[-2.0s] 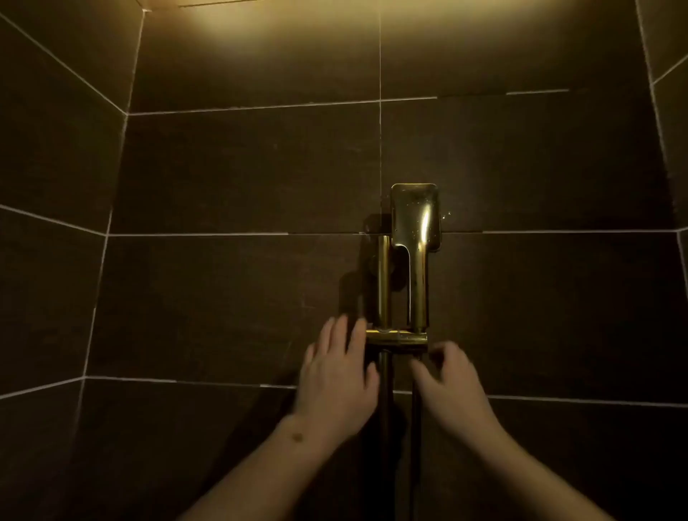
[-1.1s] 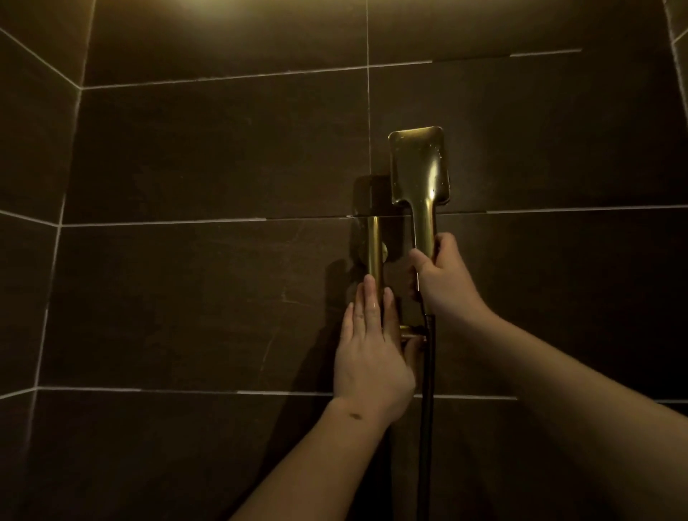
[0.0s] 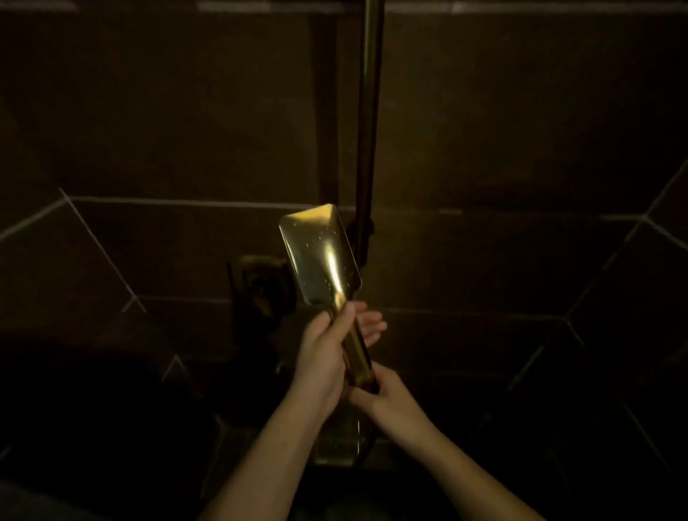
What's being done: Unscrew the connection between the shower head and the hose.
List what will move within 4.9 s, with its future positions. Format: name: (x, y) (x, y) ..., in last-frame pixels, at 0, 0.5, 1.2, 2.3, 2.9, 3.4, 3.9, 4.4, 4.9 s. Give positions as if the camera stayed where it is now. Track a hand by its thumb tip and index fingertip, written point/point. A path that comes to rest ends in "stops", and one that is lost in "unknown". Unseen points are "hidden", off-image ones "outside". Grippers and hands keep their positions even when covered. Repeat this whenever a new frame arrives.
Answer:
gold handheld shower head: (331, 288) (315, 374) (339, 385) (375, 336) (376, 354) (340, 348) (342, 352) (370, 337) (375, 351)
left hand: (349, 309)/(361, 309) (353, 374)/(368, 372) (381, 387)/(381, 398) (405, 354)/(402, 369) (410, 353)/(385, 390) (394, 347)/(395, 371) (395, 334)/(384, 376) (400, 345)/(389, 359) (416, 317)/(393, 372)
right hand: (342, 393)/(335, 384) (340, 478)/(348, 480) (366, 480)/(367, 499) (380, 442)/(382, 456) (373, 475)/(390, 475) (382, 438)/(381, 448) (387, 431)/(390, 445) (387, 446)/(400, 451) (400, 442)/(412, 452)

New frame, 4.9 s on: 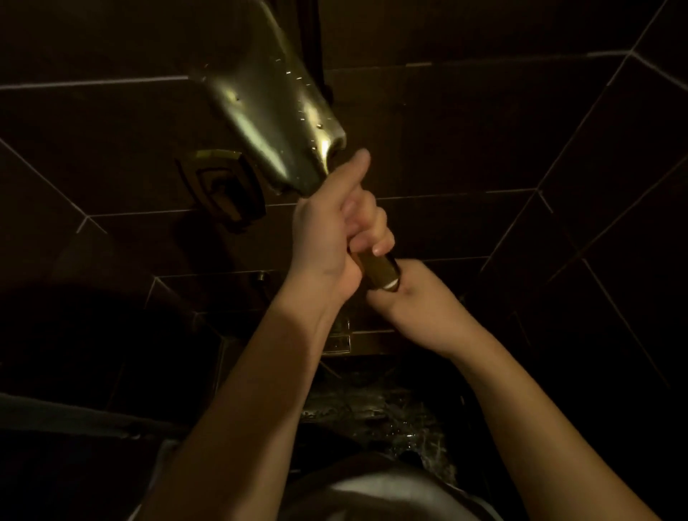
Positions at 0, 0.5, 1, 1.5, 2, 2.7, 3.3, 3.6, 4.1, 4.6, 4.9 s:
gold handheld shower head: (307, 156) (263, 188) (273, 195) (319, 129) (327, 146) (308, 160) (289, 159) (309, 162) (379, 132) (329, 154) (319, 152)
flexible metal shower hose: hidden (419, 376) (400, 373) (383, 371) hidden hidden hidden hidden (392, 361) (411, 359) (420, 358)
left hand: (372, 160)/(349, 218) (357, 171)/(381, 180) (351, 189)/(347, 217) (395, 178)/(365, 213) (386, 172)/(380, 196) (368, 173)/(369, 201) (351, 163)/(347, 216) (359, 173)/(356, 220) (371, 190)/(392, 197) (368, 164)/(389, 193) (384, 172)/(373, 216)
right hand: (368, 298)/(379, 302) (365, 325)/(402, 332) (373, 296)/(368, 279) (343, 304)/(358, 308) (358, 291)/(366, 294) (360, 279)/(359, 287) (346, 301)/(362, 300) (359, 291)/(357, 302) (358, 302)/(375, 300) (346, 293)/(348, 299) (346, 286)/(346, 300)

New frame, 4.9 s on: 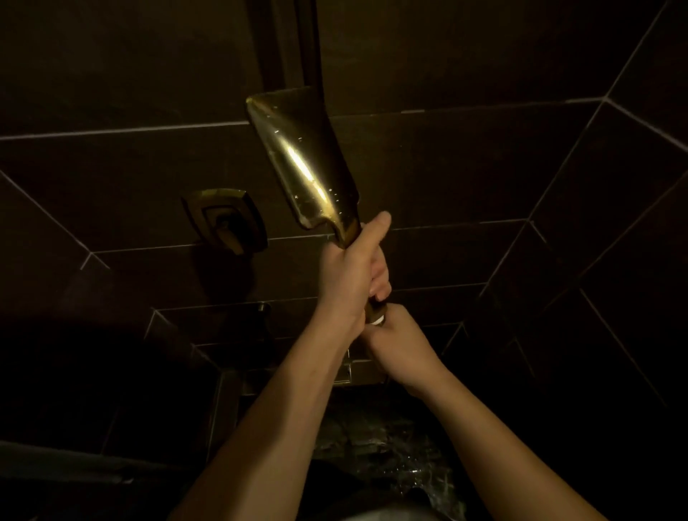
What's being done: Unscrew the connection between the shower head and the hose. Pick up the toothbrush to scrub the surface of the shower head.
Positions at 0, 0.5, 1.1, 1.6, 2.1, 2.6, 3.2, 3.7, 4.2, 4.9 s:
gold handheld shower head: (327, 202) (313, 188) (301, 172) outside outside outside outside outside outside outside
flexible metal shower hose: (427, 396) (440, 393) (449, 362) (431, 193) outside outside outside hidden hidden hidden
left hand: (387, 219)/(378, 260) (359, 220)/(344, 247) (342, 212)/(330, 239) outside/(336, 9) outside outside outside outside outside outside
right hand: (352, 326)/(353, 339) (394, 326)/(390, 323) (405, 303)/(407, 303) outside/(452, 6) outside outside outside outside outside outside

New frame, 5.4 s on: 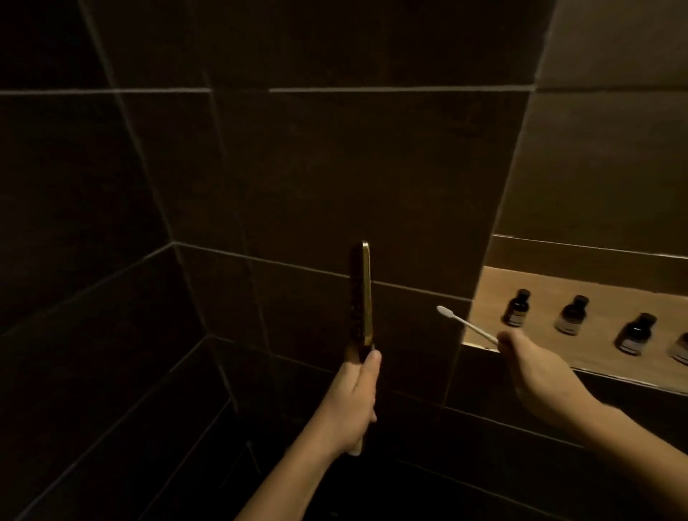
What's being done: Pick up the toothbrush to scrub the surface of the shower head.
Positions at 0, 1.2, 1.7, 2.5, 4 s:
gold handheld shower head: (362, 331) outside outside outside outside
white toothbrush: (484, 334) outside outside outside outside
left hand: (376, 349)/(383, 365) outside outside outside outside
right hand: (498, 352)/(496, 351) outside outside outside outside

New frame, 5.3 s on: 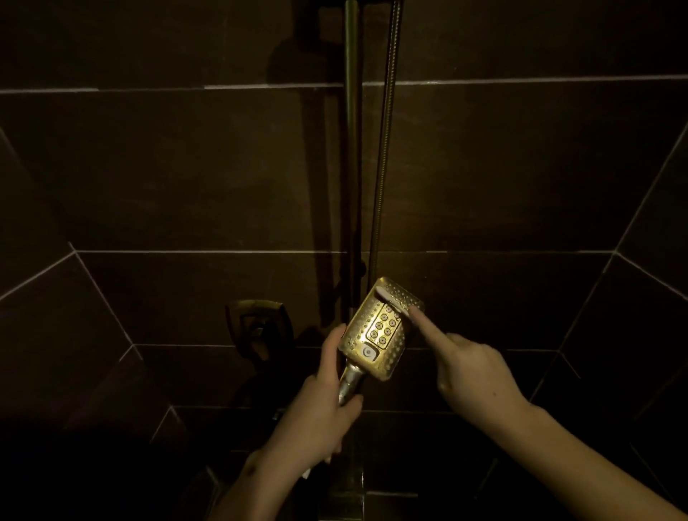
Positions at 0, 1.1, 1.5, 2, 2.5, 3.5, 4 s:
gold handheld shower head: (369, 352) (376, 364) (357, 359) (351, 359) (361, 358) (351, 362) (352, 363)
white toothbrush: (411, 312) (414, 312) (413, 314) (412, 319) (396, 314) (424, 322) (395, 375)
left hand: (364, 393)/(349, 318) (378, 406)/(350, 334) (363, 399)/(332, 330) (359, 402)/(333, 338) (358, 401)/(337, 330) (356, 398)/(330, 339) (351, 380)/(331, 338)
right hand: (432, 355)/(422, 297) (430, 360)/(429, 301) (429, 354)/(423, 297) (436, 354)/(424, 299) (429, 337)/(409, 287) (452, 358)/(436, 307) (448, 415)/(402, 360)

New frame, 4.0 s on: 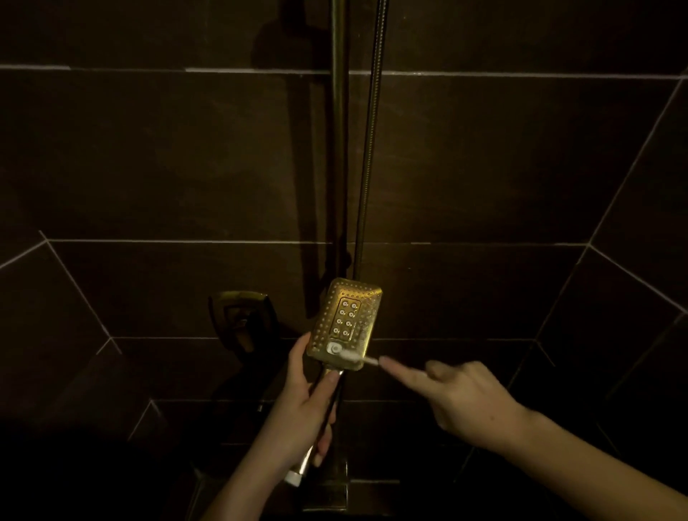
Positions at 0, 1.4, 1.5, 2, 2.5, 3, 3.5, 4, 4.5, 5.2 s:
gold handheld shower head: (337, 350) (346, 359) (352, 360) (351, 359) (337, 347) (341, 349) (347, 369) (344, 393) (337, 401) (333, 398)
white toothbrush: (380, 362) (401, 354) (421, 320) (386, 374) (364, 380) (387, 378) (361, 395) (383, 380) (381, 377) (366, 407)
left hand: (336, 367)/(316, 326) (349, 379)/(327, 335) (352, 381)/(333, 336) (352, 379)/(330, 334) (341, 369)/(313, 330) (343, 372)/(317, 331) (345, 387)/(324, 347) (349, 440)/(323, 368) (339, 450)/(320, 378) (336, 445)/(315, 372)
right hand: (429, 400)/(386, 347) (436, 392)/(411, 338) (451, 355)/(437, 304) (418, 411)/(403, 357) (370, 435)/(380, 377) (399, 428)/(408, 372) (376, 451)/(374, 388) (413, 419)/(394, 365) (411, 417)/(389, 362) (398, 444)/(378, 389)

